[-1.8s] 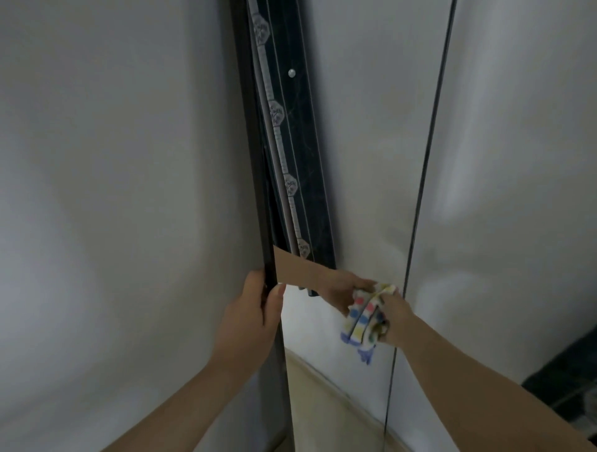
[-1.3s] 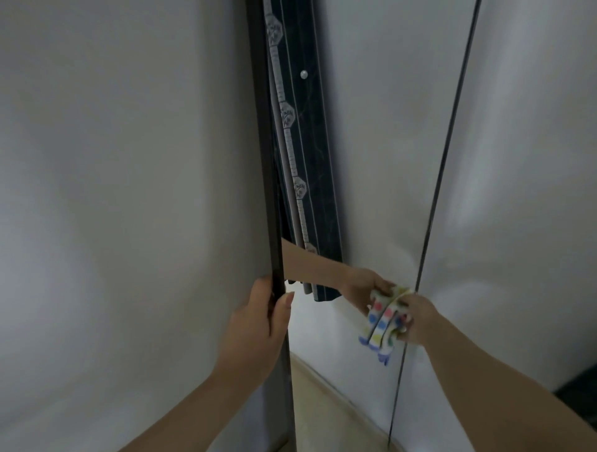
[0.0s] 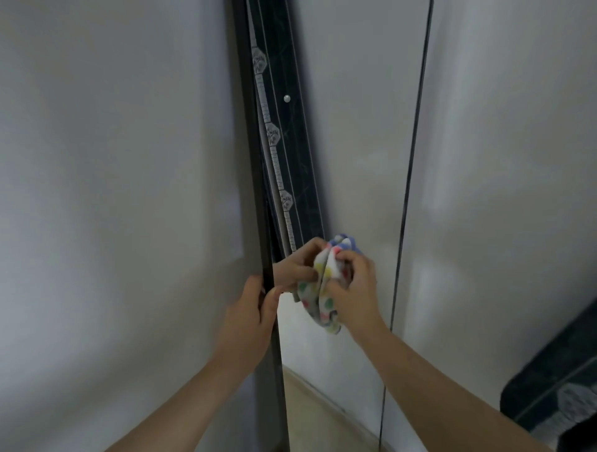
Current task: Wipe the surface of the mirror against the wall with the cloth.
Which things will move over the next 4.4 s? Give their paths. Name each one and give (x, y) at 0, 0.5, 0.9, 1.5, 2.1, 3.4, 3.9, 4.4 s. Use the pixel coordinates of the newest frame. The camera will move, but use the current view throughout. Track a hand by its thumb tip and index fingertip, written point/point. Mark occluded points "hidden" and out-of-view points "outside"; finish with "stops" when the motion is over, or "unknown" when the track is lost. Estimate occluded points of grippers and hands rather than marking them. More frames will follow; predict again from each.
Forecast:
white polka-dot cloth with blue trim: (336, 278) (306, 309) (315, 309) (310, 326) (301, 339) (331, 339) (348, 339) (370, 300)
left hand: (277, 286)/(277, 288) (275, 285)/(274, 291) (276, 288)/(275, 296) (276, 295)/(273, 306) (279, 312)/(276, 315) (275, 313)/(271, 320) (279, 315)/(277, 322) (278, 315)/(278, 321)
right hand: (329, 273)/(330, 253) (283, 340)/(276, 321) (302, 315)/(298, 296) (300, 347)/(291, 330) (284, 357)/(281, 324) (344, 306)/(335, 311) (360, 303)/(349, 306) (383, 271)/(373, 269)

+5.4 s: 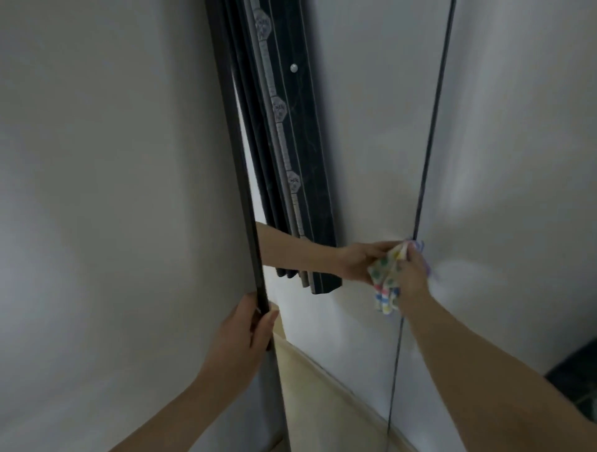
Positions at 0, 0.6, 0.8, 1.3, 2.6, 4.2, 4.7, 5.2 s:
white polka-dot cloth with blue trim: (396, 275) (316, 297) (354, 221) (323, 234) (306, 332) (343, 346) (346, 337) (349, 325)
left hand: (271, 311)/(269, 322) (274, 309)/(272, 312) (274, 311)/(272, 317) (275, 311)/(271, 320) (277, 334)/(274, 340) (275, 331)/(271, 340) (273, 331)/(275, 328) (271, 330)/(275, 335)
right hand: (399, 253)/(389, 249) (289, 326)/(287, 289) (340, 221)/(344, 193) (306, 254)/(302, 221) (294, 342)/(293, 325) (350, 315)/(342, 317) unknown

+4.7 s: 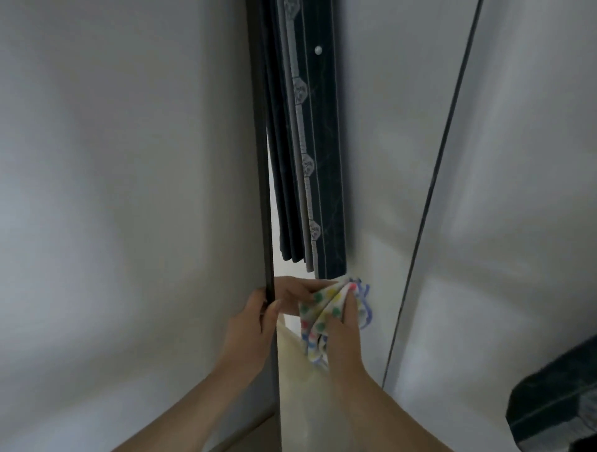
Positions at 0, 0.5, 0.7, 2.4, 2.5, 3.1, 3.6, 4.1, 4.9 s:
white polka-dot cloth with blue trim: (343, 311) (348, 297) (345, 306) (399, 278) (392, 300) (336, 335) (344, 328) (309, 362) (317, 355)
left hand: (275, 295)/(277, 293) (272, 293)/(277, 298) (279, 307)/(285, 318) (272, 328)/(283, 337) (272, 327)/(282, 327) (270, 323)/(280, 335) (277, 328)/(286, 346) (281, 331)/(293, 339) (273, 331)/(286, 338)

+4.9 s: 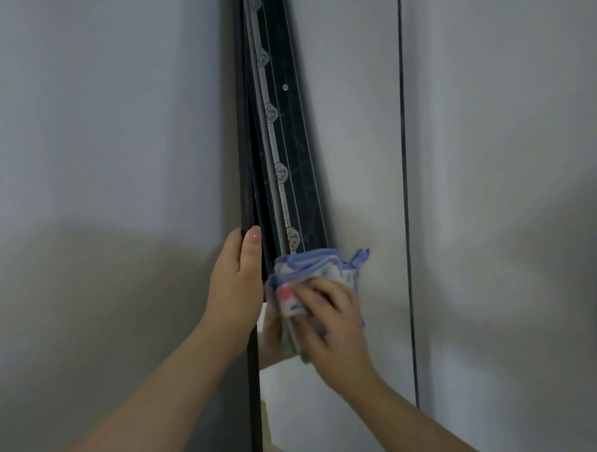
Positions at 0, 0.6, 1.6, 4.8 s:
white polka-dot cloth with blue trim: (317, 291) (312, 306) (356, 274) (360, 297)
left hand: (250, 223)/(269, 231) (256, 257)/(271, 277) (256, 265)/(264, 299) (281, 286)/(279, 321)
right hand: (295, 310)/(292, 278) (290, 339)/(281, 305) (348, 270)/(341, 245) (332, 304)/(334, 272)

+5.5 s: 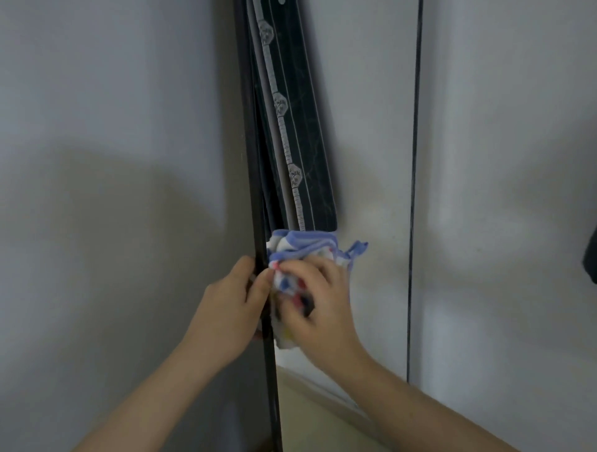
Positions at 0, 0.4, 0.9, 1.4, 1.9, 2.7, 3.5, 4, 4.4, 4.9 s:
white polka-dot cloth with blue trim: (308, 270) (326, 280) (304, 307) (340, 302) (325, 262) (383, 214) (404, 232) (373, 258) (337, 288) (325, 297)
left hand: (271, 264)/(258, 287) (272, 264)/(258, 290) (269, 264)/(259, 284) (272, 267)/(261, 292) (269, 271)/(268, 295) (268, 271)/(261, 291) (278, 269)/(262, 297) (270, 277)/(261, 303) (273, 285)/(262, 311) (273, 298)/(266, 314)
right hand: (282, 295)/(271, 268) (310, 284)/(309, 267) (278, 331)/(267, 310) (335, 273)/(330, 251) (302, 280)/(305, 238) (352, 214)/(345, 197) (397, 220)/(400, 209) unknown

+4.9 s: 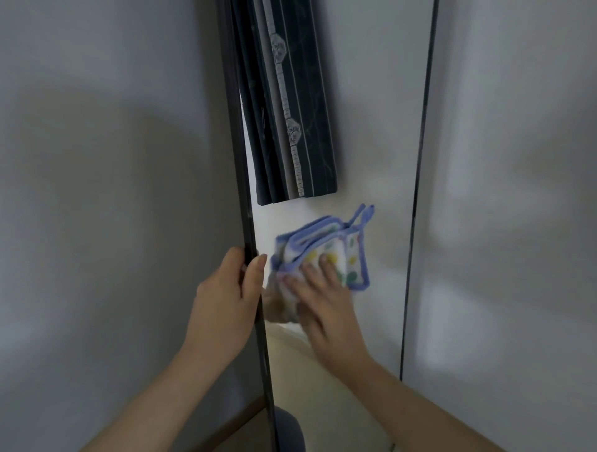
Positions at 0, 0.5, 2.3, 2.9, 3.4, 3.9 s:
white polka-dot cloth with blue trim: (322, 255) (308, 304) hidden (408, 251) (326, 333) (320, 307)
left hand: (263, 253)/(257, 271) (266, 267)/(267, 284) (266, 279)/(265, 288) (265, 282)/(265, 287) (262, 286)/(264, 291) (263, 306)/(267, 307)
right hand: (302, 300)/(285, 269) (279, 334)/(267, 323) unknown

